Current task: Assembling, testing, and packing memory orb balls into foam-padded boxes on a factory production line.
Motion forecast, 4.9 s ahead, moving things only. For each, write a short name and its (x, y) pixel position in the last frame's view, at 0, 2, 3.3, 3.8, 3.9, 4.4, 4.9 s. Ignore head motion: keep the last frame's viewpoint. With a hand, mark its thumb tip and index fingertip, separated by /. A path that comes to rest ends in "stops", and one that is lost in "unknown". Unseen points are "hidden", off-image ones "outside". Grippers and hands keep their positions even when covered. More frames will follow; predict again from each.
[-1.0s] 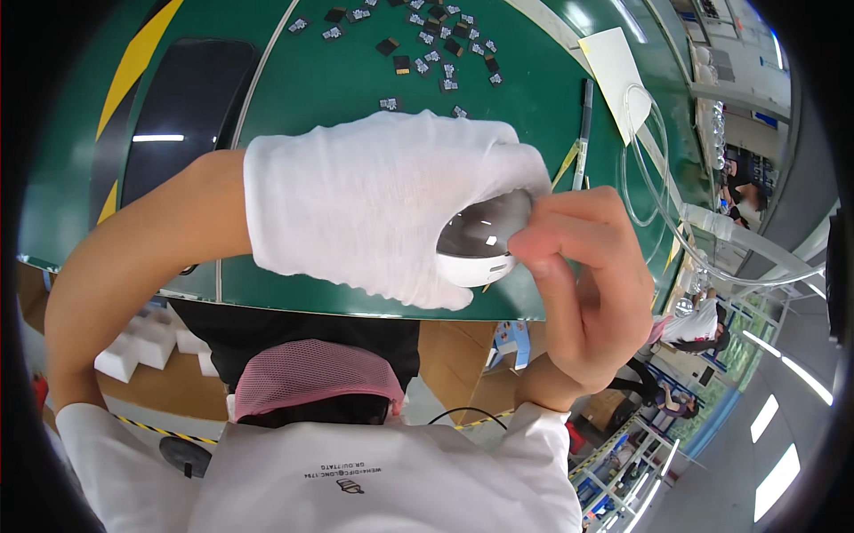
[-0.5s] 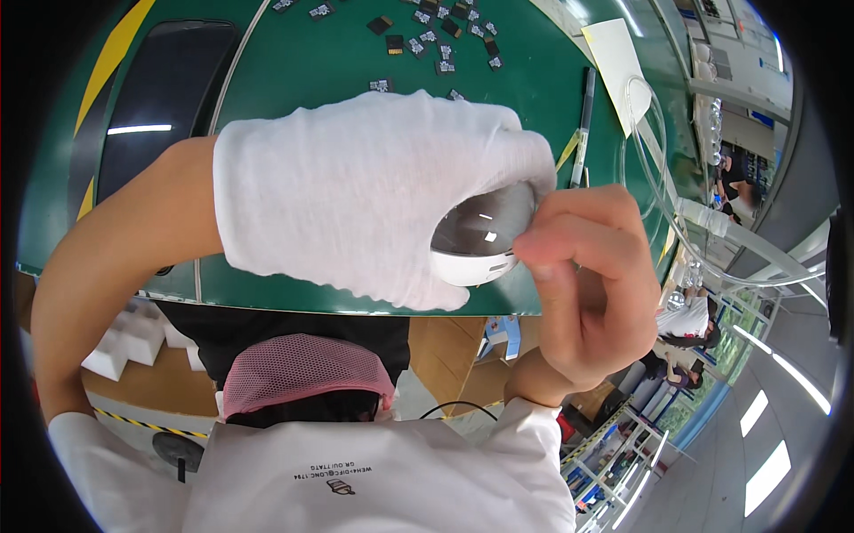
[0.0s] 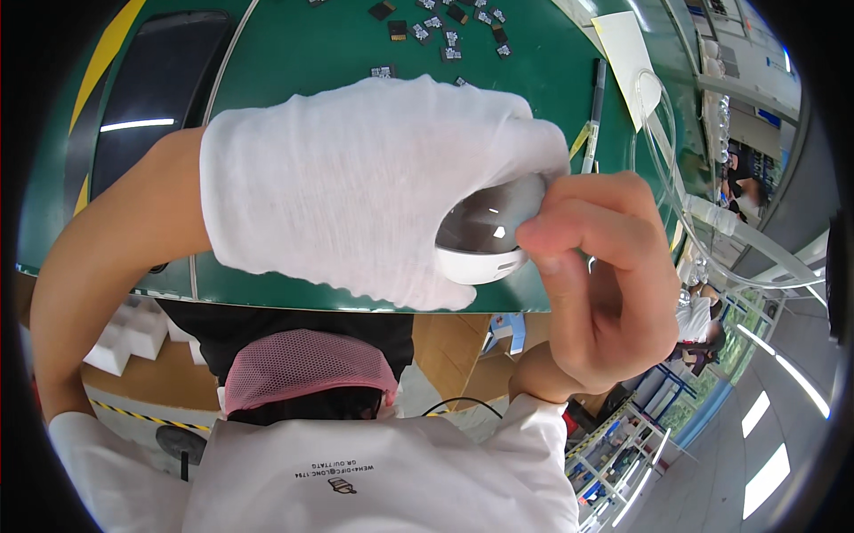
glass orb with white base: (488, 228) (459, 225) stops
left hand: (459, 269)/(512, 195) (418, 269)/(520, 194) stops
right hand: (533, 230)/(539, 219) (510, 237)/(535, 250) (534, 245)/(549, 233) (523, 232)/(548, 225) (524, 235)/(548, 232) (520, 244)/(539, 235) (520, 248)/(533, 231)

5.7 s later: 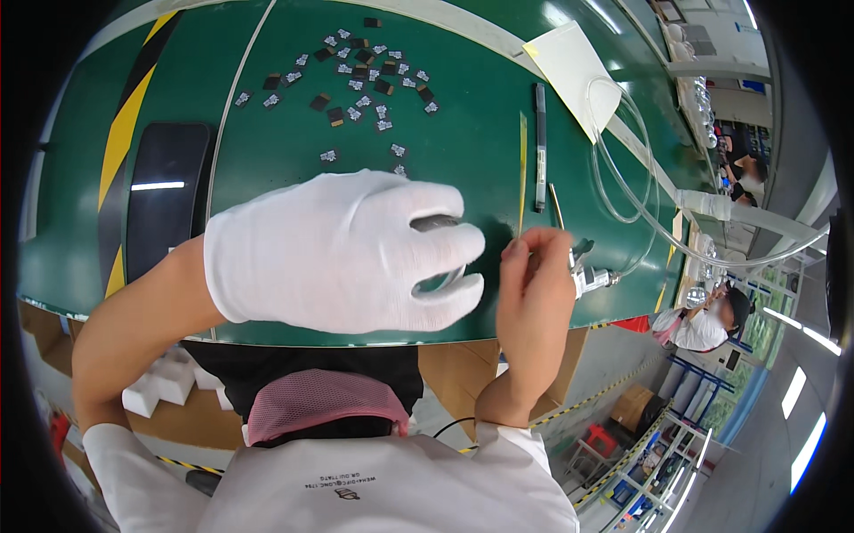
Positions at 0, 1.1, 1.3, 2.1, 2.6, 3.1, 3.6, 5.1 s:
glass orb with white base: (435, 256) (423, 264) (424, 265) (422, 265) (423, 266) (418, 264) (412, 268) (410, 260)
thin yellow stick: (522, 193) (550, 375) (549, 374) (530, 392) (525, 389) (516, 216) (486, 179) (485, 176)
left hand: (407, 280)/(452, 282) (407, 284)/(450, 257) (406, 285)/(448, 258) (414, 279)/(454, 253) (408, 283)/(453, 253) (416, 281)/(461, 235) (392, 300)/(464, 233) (388, 319)/(465, 131)
right hand: (516, 244)/(524, 241) (556, 387)/(567, 358) (556, 387)/(566, 360) (530, 402)/(552, 368) (532, 393)/(550, 363) (499, 253)/(513, 221) (481, 240)/(495, 216) (375, 326)/(470, 240)

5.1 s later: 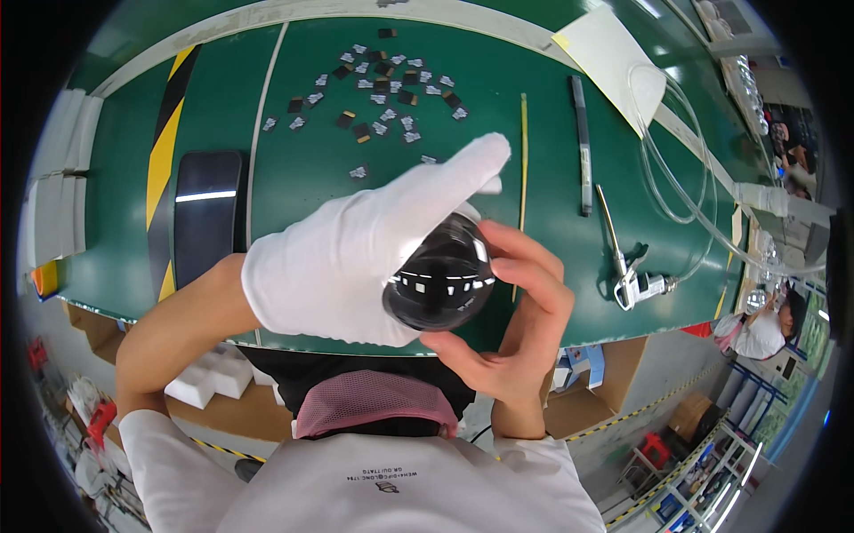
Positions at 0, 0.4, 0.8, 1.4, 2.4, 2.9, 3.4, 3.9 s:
glass orb with white base: (439, 274) (442, 281) (465, 285) (457, 320) (441, 321) (440, 294) stops
left hand: (422, 331)/(483, 139) (433, 323)/(496, 178) (441, 328)/(492, 198) (452, 343)/(500, 234) (441, 334)/(476, 258) (422, 337)/(470, 231) (416, 323)/(459, 232) (416, 323)/(463, 227)
right hand: (410, 338)/(498, 254) (417, 345)/(499, 250) (441, 349)/(531, 260) (450, 337)/(522, 317) (423, 365)/(488, 352) (416, 349)/(488, 285) (411, 349)/(484, 290) (419, 354)/(486, 281)

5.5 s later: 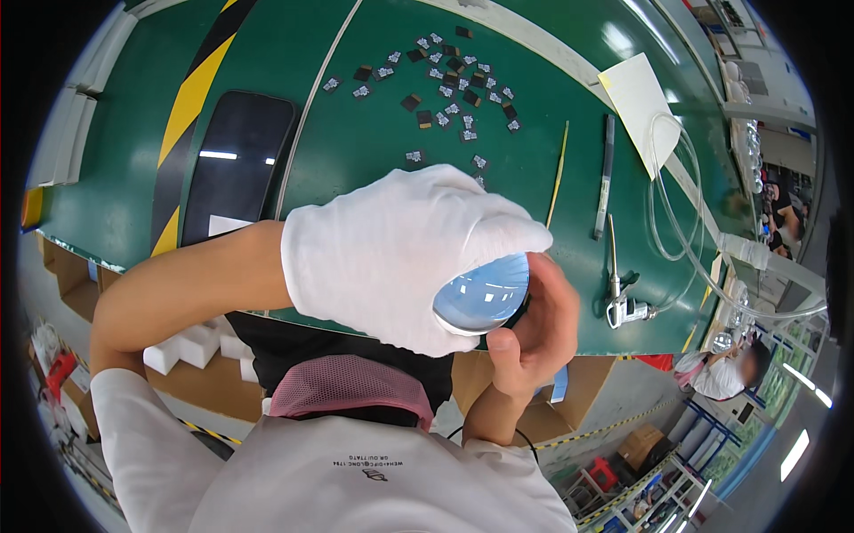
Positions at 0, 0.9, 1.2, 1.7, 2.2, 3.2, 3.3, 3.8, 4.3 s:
left hand: (464, 318)/(538, 242) (454, 325)/(532, 250) (453, 324)/(533, 248) (448, 331)/(533, 252) (458, 315)/(552, 269) (453, 311)/(547, 276) (459, 312)/(549, 277) stops
right hand: (479, 329)/(531, 258) (467, 335)/(529, 263) (468, 333)/(530, 258) (453, 338)/(529, 251) (442, 323)/(521, 269) (441, 323)/(515, 277) (438, 323)/(515, 275) (435, 325)/(519, 270) (440, 326)/(520, 271)

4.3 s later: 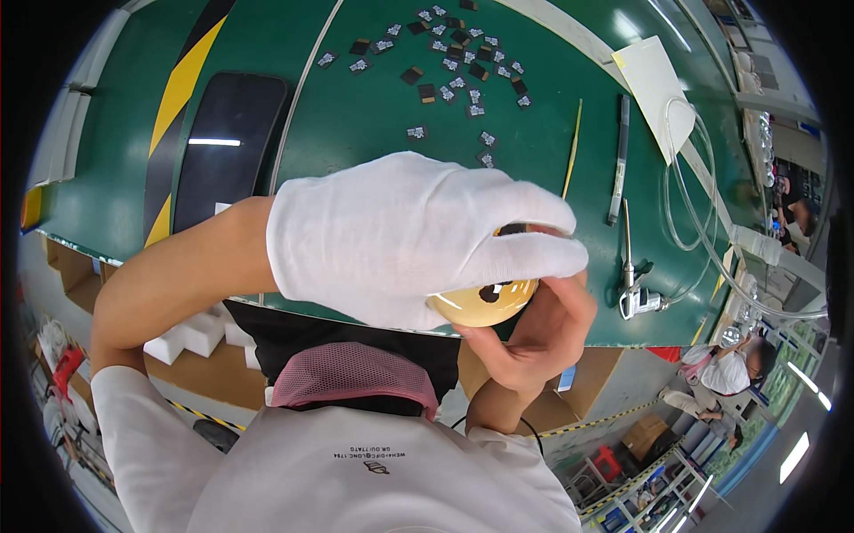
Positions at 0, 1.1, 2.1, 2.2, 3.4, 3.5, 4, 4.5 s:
glass orb with white base: (486, 276) (483, 271) (479, 277) (479, 276) (480, 276) (481, 277) (480, 275) (451, 234)
left hand: (469, 296)/(564, 262) (463, 279)/(604, 222) (469, 274)/(548, 234) (468, 276)/(547, 237) (461, 279)/(549, 227) (460, 280)/(548, 231) (451, 283)/(537, 232) (438, 260)/(514, 197)
right hand: (447, 313)/(533, 257) (450, 314)/(527, 251) (444, 314)/(524, 256) (444, 314)/(523, 256) (448, 316)/(529, 253) (450, 316)/(529, 255) (448, 315)/(533, 254) (498, 300)/(547, 252)

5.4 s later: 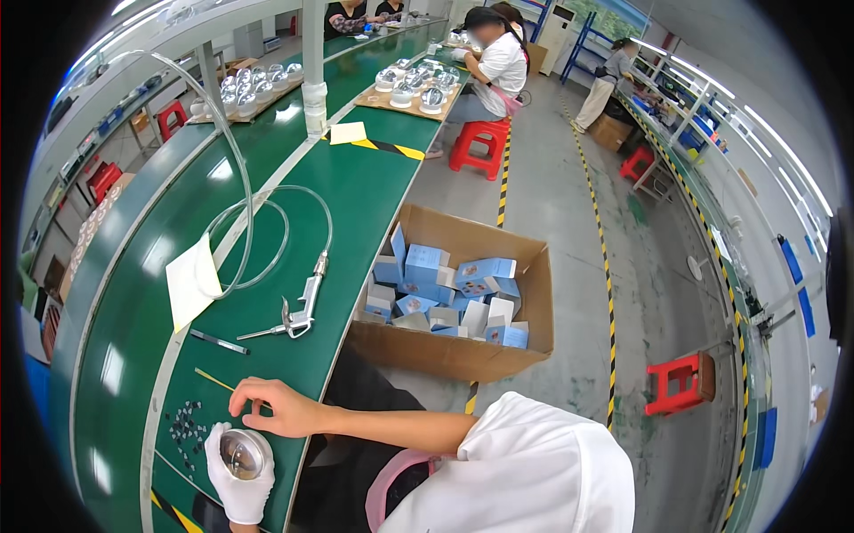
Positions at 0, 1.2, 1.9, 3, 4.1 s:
glass orb with white base: (243, 454) (246, 456) (259, 436) (263, 404) (261, 353)
left hand: (262, 456)/(221, 427) (264, 457)/(225, 431) (264, 448)/(239, 429) outside outside
right hand: (247, 423)/(240, 415) (251, 425)/(241, 419) (258, 406)/(250, 404) (268, 380)/(254, 375) (265, 345)/(254, 320)

